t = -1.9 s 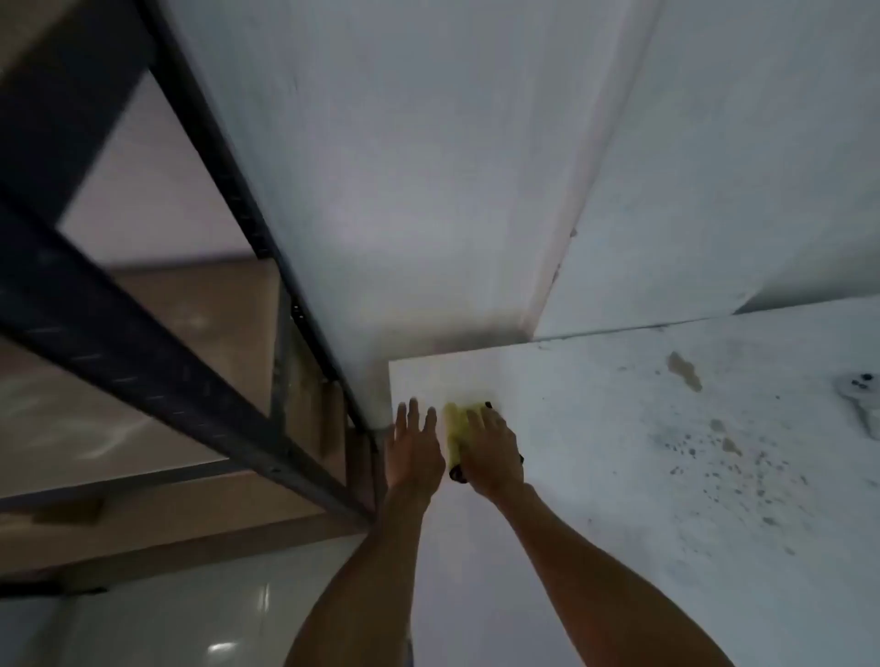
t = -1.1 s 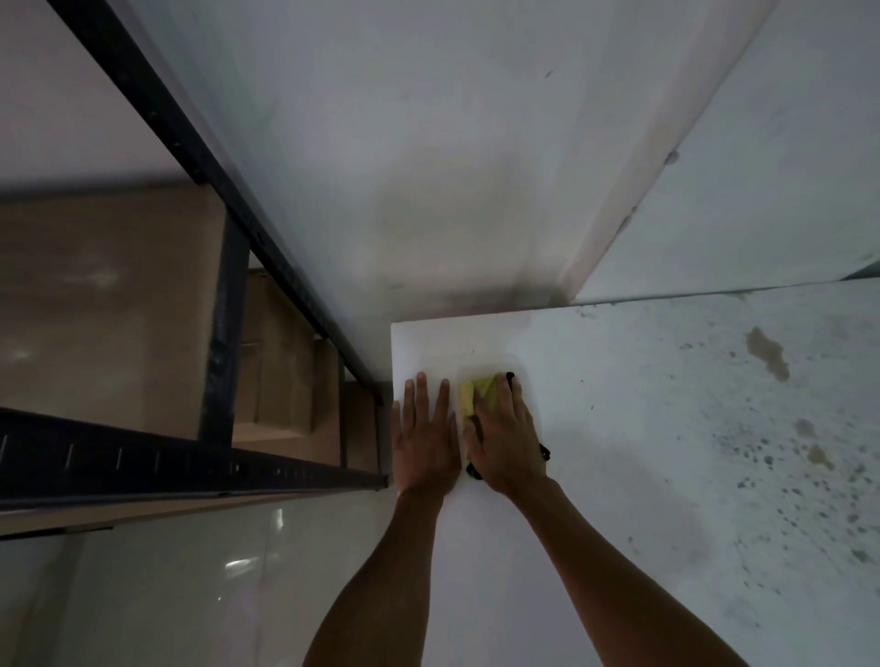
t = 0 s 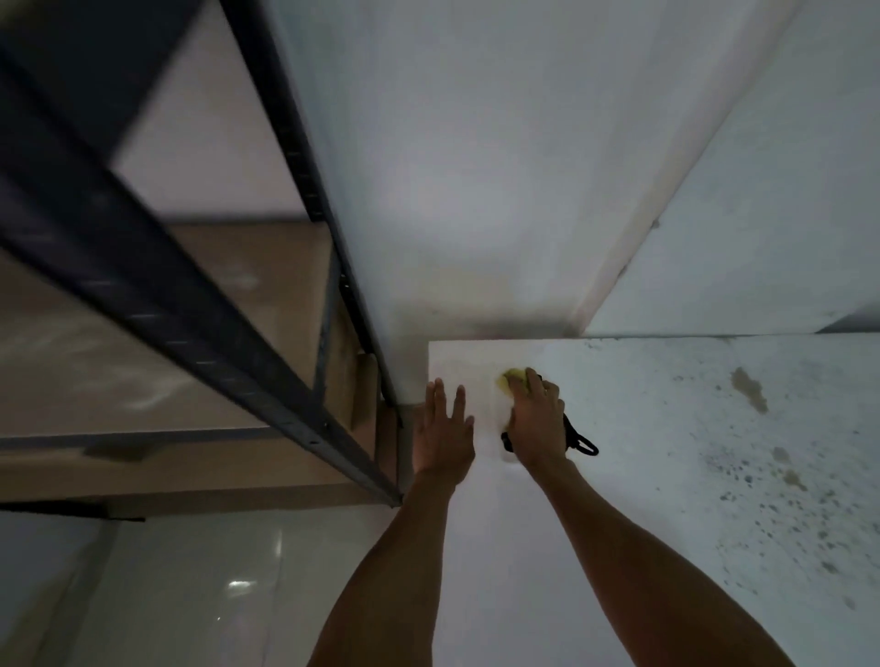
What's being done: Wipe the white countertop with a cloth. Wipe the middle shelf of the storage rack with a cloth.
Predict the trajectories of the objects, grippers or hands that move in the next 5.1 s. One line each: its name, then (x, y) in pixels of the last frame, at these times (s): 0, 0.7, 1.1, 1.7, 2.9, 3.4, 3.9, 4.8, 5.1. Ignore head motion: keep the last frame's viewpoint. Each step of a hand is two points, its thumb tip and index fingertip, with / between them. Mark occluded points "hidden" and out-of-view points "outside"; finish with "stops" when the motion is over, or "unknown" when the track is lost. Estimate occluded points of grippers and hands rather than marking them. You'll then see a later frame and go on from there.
yellow cloth with black trim: (520, 388) (326, 481) (143, 406) (227, 342) (169, 337) (167, 332) (172, 333) (192, 353) (213, 348)
left hand: (469, 414)/(456, 382) (198, 509)/(222, 451) (88, 396)/(92, 344) (98, 357)/(101, 311) (108, 350)/(123, 307) (103, 346)/(123, 305) (103, 345)/(123, 304) (99, 344)/(120, 303) (96, 345)/(118, 303)
right hand: (521, 420)/(511, 384) (332, 526)/(327, 473) (158, 443)/(143, 389) (203, 357)/(234, 328) (156, 359)/(182, 325) (152, 358)/(179, 327) (133, 353)/(191, 322) (201, 347)/(237, 349) (249, 341)/(267, 289)

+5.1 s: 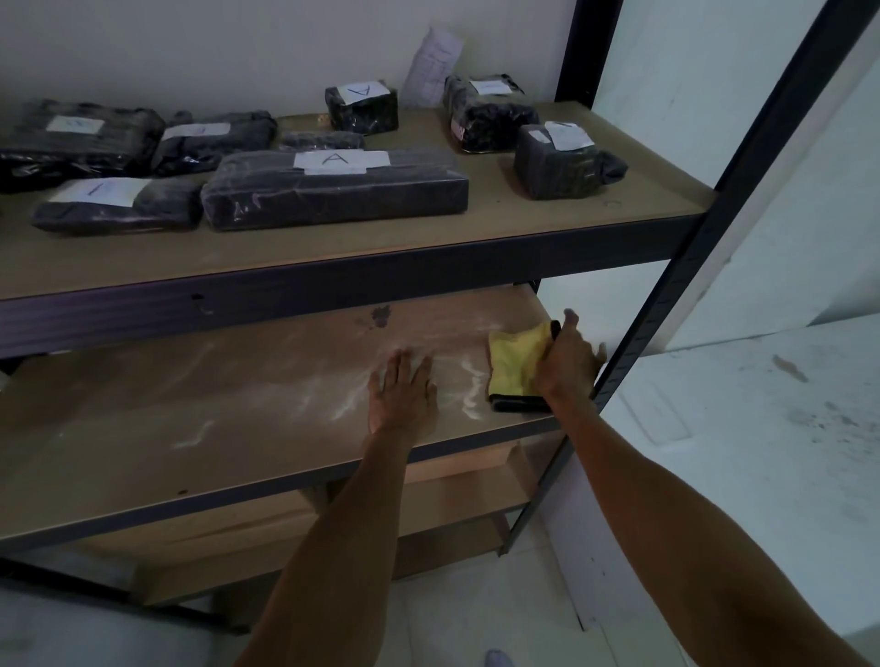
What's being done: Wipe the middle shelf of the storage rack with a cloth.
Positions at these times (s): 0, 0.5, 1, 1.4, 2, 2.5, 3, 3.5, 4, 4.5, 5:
yellow cloth with black trim: (520, 367) (527, 361) (498, 366) (498, 364) (484, 357) (482, 356) (506, 338) (481, 336) (477, 335) (472, 335) (463, 336)
right hand: (559, 354)/(568, 317) (494, 370)/(512, 347) (480, 370)/(486, 349) (484, 370)/(487, 351) (469, 365)/(479, 341) (487, 374)/(474, 349) (505, 351)/(496, 335) (477, 352)/(472, 332) (476, 348)/(467, 330) (472, 352)/(461, 333) (477, 348)/(459, 329)

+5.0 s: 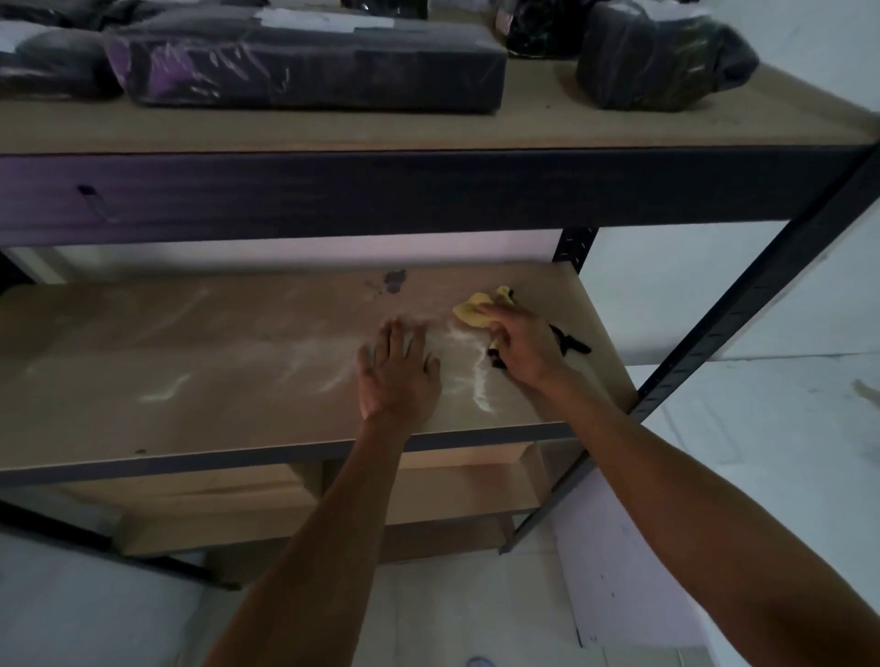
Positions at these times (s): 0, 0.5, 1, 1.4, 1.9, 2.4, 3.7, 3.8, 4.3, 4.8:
yellow cloth with black trim: (484, 311) (479, 288) (500, 267) (446, 297) (439, 293) (451, 268) (402, 286) (432, 275) (503, 272) (533, 275)
left hand: (432, 353)/(419, 320) (435, 365)/(418, 329) (435, 372)/(418, 335) (437, 373)/(418, 337) (436, 380)/(414, 344) (430, 385)/(408, 353) stops
right hand: (500, 327)/(481, 302) (497, 304)/(477, 285) (507, 283)/(494, 263) (469, 310)/(447, 291) (462, 311)/(438, 285) (473, 287)/(456, 262) (428, 296)/(405, 276) (447, 285)/(430, 263) (519, 291)/(505, 268) (542, 297)/(532, 273)

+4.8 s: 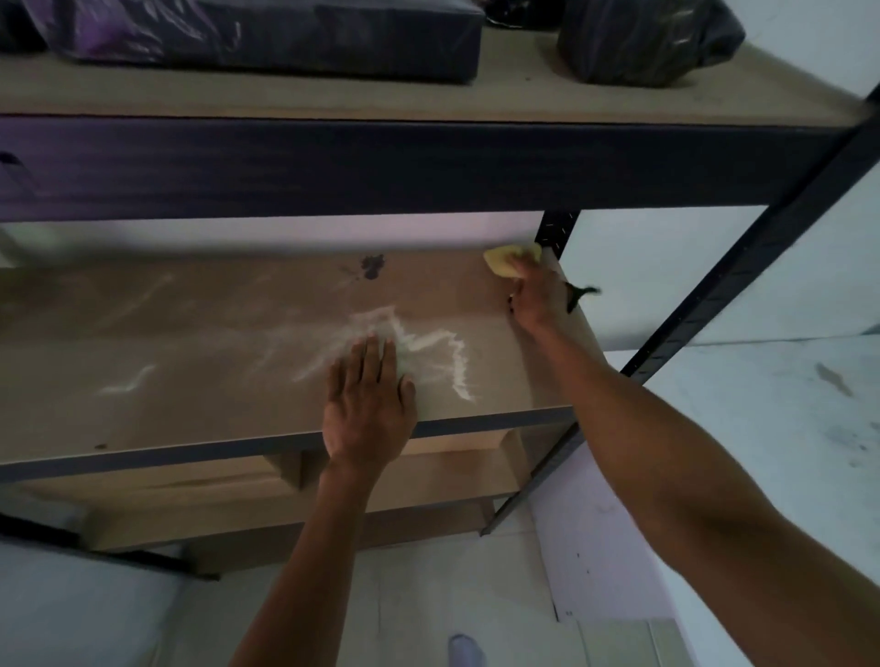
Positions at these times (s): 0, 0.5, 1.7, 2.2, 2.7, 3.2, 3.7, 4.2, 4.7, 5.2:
yellow cloth with black trim: (513, 261) (499, 273) (541, 315) (554, 335) (537, 339) (525, 338) (490, 346) (452, 348) (426, 344) (409, 343)
left hand: (405, 377)/(385, 344) (404, 377)/(385, 341) (404, 376)/(385, 337) (405, 375)/(385, 336) (402, 378)/(386, 337) (360, 377)/(345, 337) (338, 385)/(331, 349) (327, 386)/(316, 346) (311, 385)/(299, 343) (297, 385)/(291, 343)
right hand: (522, 283)/(512, 259) (511, 294)/(498, 267) (545, 344)/(541, 311) (551, 356)/(554, 331) (536, 360)/(542, 339) (520, 358)/(533, 338) (482, 373)/(498, 350) (437, 378)/(457, 356) (404, 377)/(434, 349) (393, 363)/(417, 345)

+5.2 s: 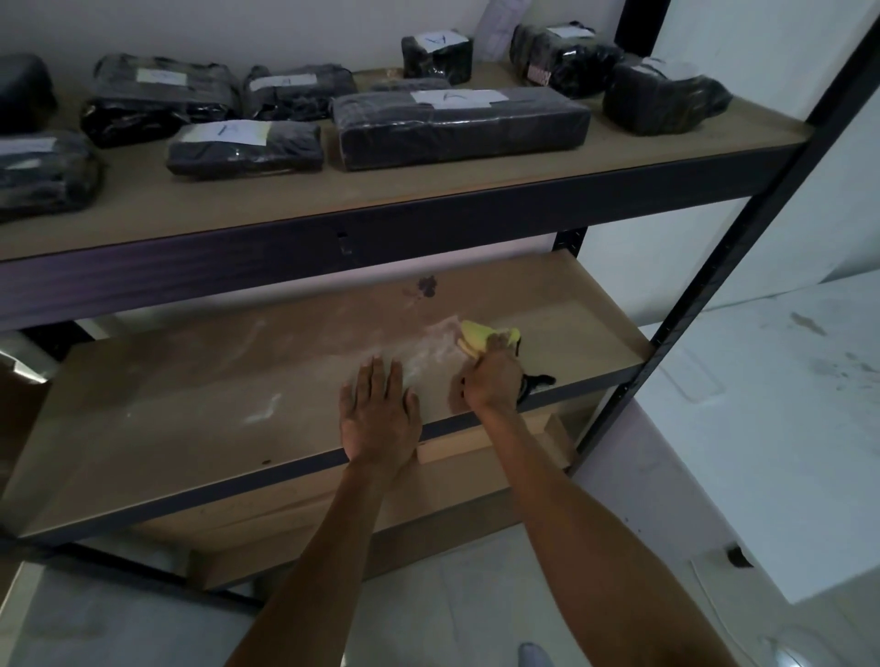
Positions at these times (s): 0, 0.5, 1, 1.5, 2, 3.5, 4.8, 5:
yellow cloth with black trim: (487, 341) (500, 345) (485, 387) (488, 385) (480, 358) (466, 378) (518, 324) (462, 322)
left hand: (410, 388)/(392, 357) (406, 389)/(390, 357) (408, 391)/(391, 359) (408, 391)/(390, 359) (411, 391)/(392, 362) (409, 391)/(391, 360) (384, 377)/(366, 356) (372, 377)/(357, 358)
right hand: (479, 359)/(492, 342) (534, 359)/(503, 327) (518, 394)/(479, 382) (507, 396)/(481, 384) (489, 362)/(476, 349) (482, 384)/(465, 373) (502, 337)/(502, 321) (470, 332)/(452, 311)

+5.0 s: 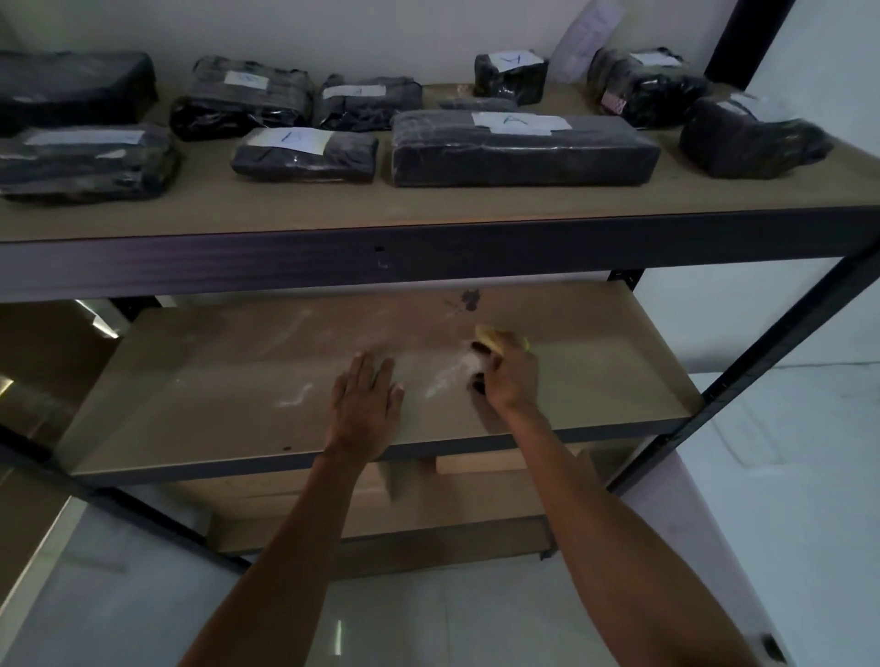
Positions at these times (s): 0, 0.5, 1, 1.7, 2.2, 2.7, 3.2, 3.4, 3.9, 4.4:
yellow cloth with black trim: (498, 342) (465, 337) (460, 346) (448, 346) (428, 360) (454, 376) (508, 347) (462, 348) (459, 340) (472, 336)
left hand: (398, 384)/(388, 362) (376, 381)/(365, 351) (376, 379)/(367, 347) (370, 379)/(363, 348) (349, 380)/(339, 348) (340, 375)/(328, 343) (342, 377)/(330, 344) stops
right hand: (504, 355)/(490, 330) (464, 355)/(452, 331) (457, 365)/(450, 342) (437, 370)/(439, 343) (401, 376)/(405, 357) (426, 394)/(443, 380) (475, 354)/(500, 343) (446, 361)/(453, 346) (448, 353)/(446, 334) (467, 350)/(459, 329)

